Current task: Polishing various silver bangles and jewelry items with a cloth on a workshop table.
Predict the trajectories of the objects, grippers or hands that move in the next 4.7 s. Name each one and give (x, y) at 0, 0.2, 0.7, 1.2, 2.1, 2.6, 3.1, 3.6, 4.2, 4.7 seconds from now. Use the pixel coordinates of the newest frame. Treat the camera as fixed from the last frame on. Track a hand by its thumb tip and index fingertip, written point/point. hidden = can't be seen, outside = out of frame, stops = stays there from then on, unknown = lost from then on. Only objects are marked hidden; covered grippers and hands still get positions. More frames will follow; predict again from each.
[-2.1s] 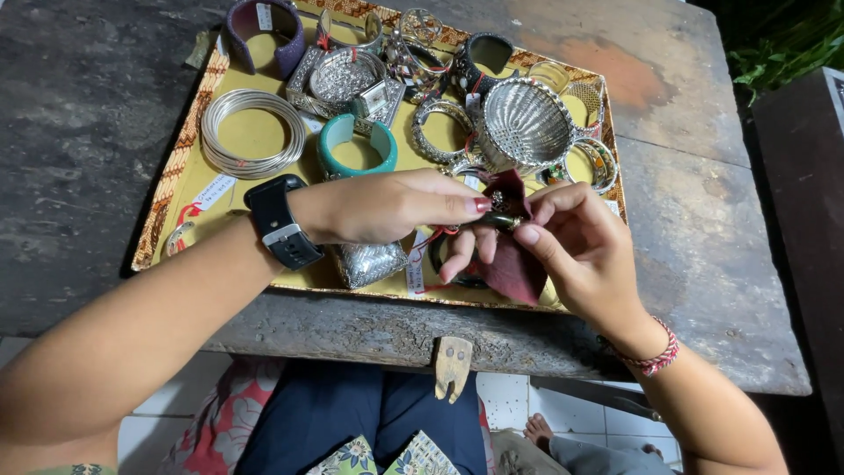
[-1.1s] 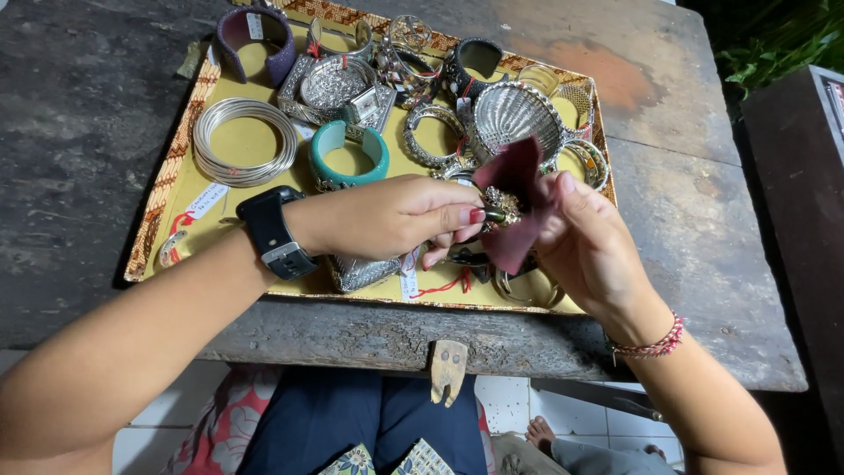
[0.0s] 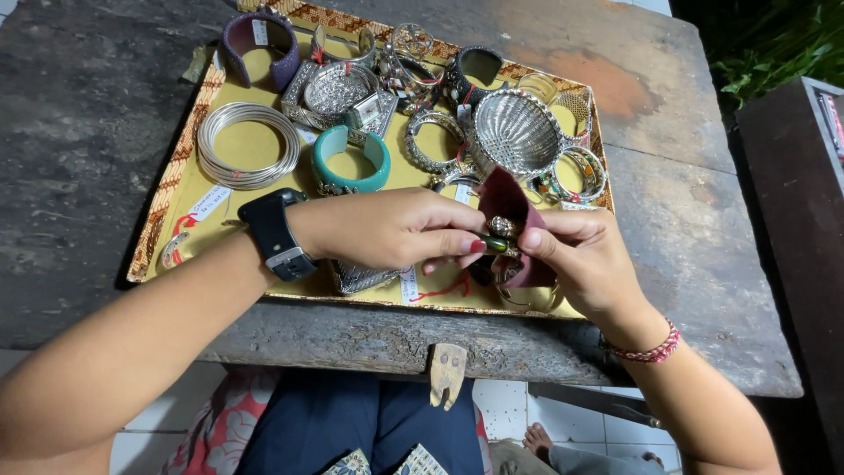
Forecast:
maroon polishing cloth: (513, 224) (509, 218) (511, 229) (551, 197) (501, 251) (500, 253) (518, 226) (534, 203) (542, 208) (545, 188)
dark bangle with ornate silver-gold ends: (494, 239) (495, 244) (492, 251) (502, 247) (493, 269) (500, 279) (502, 244) (498, 237) (511, 242) (508, 233)
left hand: (479, 236)/(468, 268) (486, 243)/(479, 278) (476, 252)/(482, 278) (473, 258)/(489, 255) (482, 277)/(449, 278) (484, 288)/(476, 292) (493, 259)/(492, 268) (493, 247)/(458, 256) (500, 253)/(474, 275) (495, 242)/(448, 255)
right hand: (518, 239)/(508, 231) (517, 243)/(502, 237) (524, 247)/(514, 235) (581, 179)/(529, 166) (510, 243)/(524, 273) (517, 256)/(532, 278) (534, 254)/(517, 237) (528, 240)/(525, 226) (554, 205)/(550, 239) (533, 236)/(517, 164)

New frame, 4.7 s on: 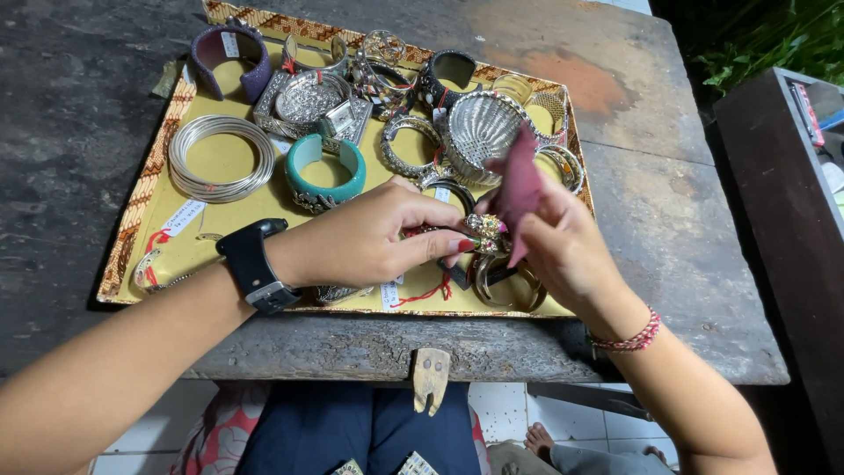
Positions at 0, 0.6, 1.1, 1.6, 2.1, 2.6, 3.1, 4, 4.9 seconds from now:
maroon polishing cloth: (518, 189) (492, 206) (526, 157) (526, 174) (504, 238) (498, 265) (501, 264) (494, 256) (500, 245)
dark bangle with ornate silver-gold ends: (480, 235) (476, 221) (480, 214) (477, 211) (470, 206) (476, 228) (479, 232) (486, 221) (478, 214)
left hand: (467, 244)/(422, 259) (467, 227)/(453, 260) (464, 222)/(428, 250) (461, 218)/(436, 250) (462, 216)/(447, 251) (466, 245)/(431, 263) (469, 249)/(431, 266) (472, 225)/(461, 264) (465, 218)/(452, 247)
right hand: (509, 236)/(490, 166) (503, 236)/(484, 211) (565, 183)/(556, 206) (565, 164)/(559, 153) (548, 201)/(529, 219) (508, 237)/(507, 231) (510, 239)/(509, 235) (520, 226)/(500, 222) (511, 223)/(505, 214)

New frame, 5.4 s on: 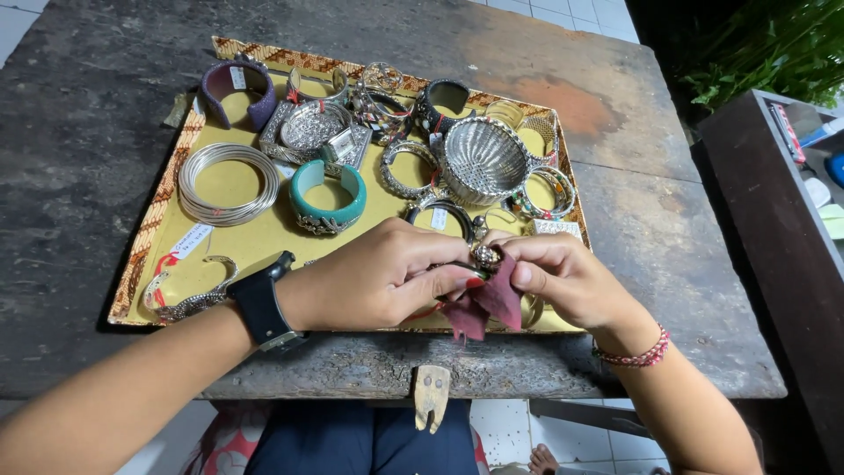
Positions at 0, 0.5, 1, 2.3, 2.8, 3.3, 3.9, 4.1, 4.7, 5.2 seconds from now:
maroon polishing cloth: (488, 298) (491, 270) (498, 274) (500, 278) (499, 268) (496, 269) (496, 272) (500, 274) (504, 289) (519, 296)
dark bangle with ornate silver-gold ends: (481, 260) (480, 241) (476, 245) (480, 260) (477, 248) (479, 238) (479, 237) (478, 240) (486, 256) (488, 263)
left hand: (473, 266)/(459, 290) (474, 253)/(460, 275) (468, 259)/(457, 281) (469, 280)/(478, 286) (471, 267)/(460, 280) (467, 248)/(455, 268) (469, 247)/(459, 270) (469, 259)/(458, 275) (481, 283)/(468, 276) (482, 291)/(455, 290)
right hand: (508, 264)/(496, 297) (504, 242)/(484, 256) (509, 251)/(499, 269) (511, 270)/(511, 286) (515, 246)/(493, 260) (513, 247)/(480, 240) (510, 242)/(477, 239) (522, 246)/(498, 261) (526, 257)/(514, 284) (536, 276)/(530, 297)

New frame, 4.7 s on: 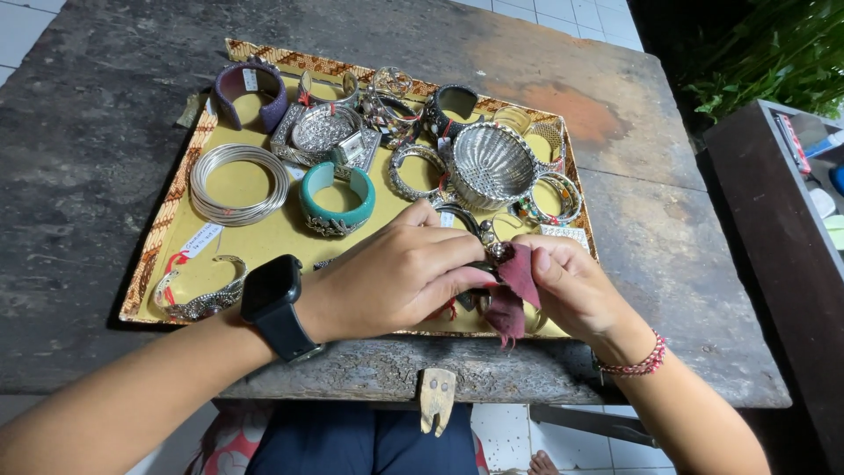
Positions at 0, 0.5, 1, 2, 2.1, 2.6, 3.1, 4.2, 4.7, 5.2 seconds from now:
maroon polishing cloth: (510, 290) (524, 297) (501, 311) (518, 306) (515, 301) (508, 289) (507, 258) (484, 258) (486, 247) (508, 224)
dark bangle with ornate silver-gold ends: (493, 257) (495, 264) (477, 276) (483, 283) (483, 279) (479, 268) (481, 250) (461, 271) (463, 270) (480, 244)
left hand: (489, 283)/(476, 276) (489, 291)/(462, 290) (465, 294)/(482, 287) (477, 303)/(475, 309) (476, 294)/(454, 301) (479, 287)/(451, 295) (483, 263)/(470, 285) (472, 241)/(465, 273) stops
right hand: (533, 258)/(520, 286) (543, 278)/(535, 299) (517, 292)/(499, 308) (538, 299)/(532, 310) (537, 292)/(510, 311) (523, 286)/(502, 292) (501, 262)/(504, 255) (500, 241)/(482, 250) (499, 248)/(480, 249) (518, 238)/(493, 237)

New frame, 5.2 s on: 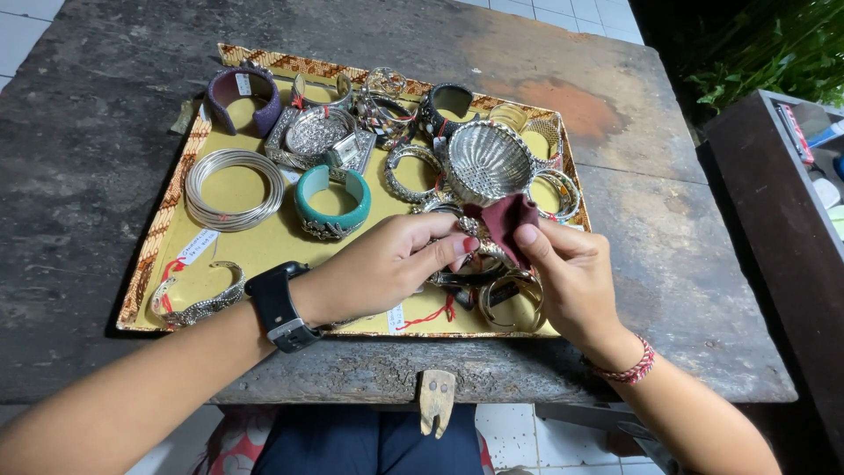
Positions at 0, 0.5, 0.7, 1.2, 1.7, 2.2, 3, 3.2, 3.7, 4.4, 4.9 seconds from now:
maroon polishing cloth: (506, 224) (491, 248) (491, 247) (500, 260) (503, 291) (502, 287) (501, 264) (505, 276) stops
dark bangle with ornate silver-gold ends: (477, 245) (464, 229) (463, 239) (476, 246) (477, 251) (477, 247) (480, 246) (478, 245) (477, 241) (477, 236) (477, 232)
left hand: (472, 237)/(461, 268) (465, 235)/(457, 268) (468, 247)/(455, 276) (472, 259)/(460, 278) (470, 261)/(463, 286) (476, 258)/(465, 284) (475, 254)/(463, 282) (473, 251)/(463, 280) (472, 246)/(462, 277) (467, 250)/(456, 274) (469, 245)/(450, 270)
right hand: (516, 238)/(492, 237) (481, 254)/(491, 199) (492, 256)/(493, 217) (510, 251)/(480, 221) (507, 247)/(515, 284) (508, 242)/(515, 279) (506, 239)/(499, 272) (514, 241)/(517, 282) (520, 236)/(524, 276) stops

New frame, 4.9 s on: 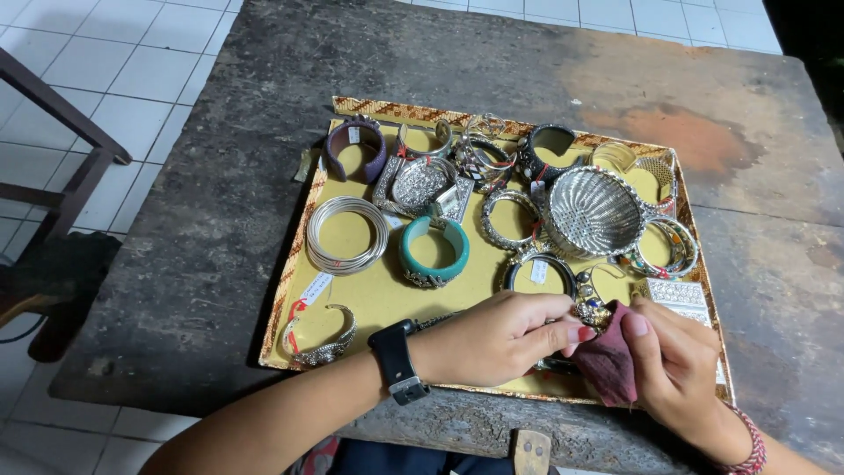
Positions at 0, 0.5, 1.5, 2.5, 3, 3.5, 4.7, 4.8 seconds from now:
maroon polishing cloth: (609, 355) (607, 342) (605, 369) (598, 404) (604, 389) (583, 374) (592, 375) (614, 363)
dark bangle with ornate silver-gold ends: (589, 317) (584, 307) (586, 320) (566, 349) (575, 358) (570, 345) (569, 333) (570, 330)
left hand: (582, 332)/(557, 351) (580, 322)/(539, 336) (592, 334)/(544, 348) (569, 363)/(538, 375) (572, 373)/(596, 364) (562, 357)/(579, 353) (555, 335)/(544, 358) (549, 330)/(544, 349)
right hand: (636, 319)/(639, 358) (618, 311)/(597, 321) (619, 333)/(603, 354) (592, 362)/(592, 373) (620, 366)/(573, 342) (606, 356)/(566, 330) (602, 335)/(595, 334) (631, 305)/(597, 322)

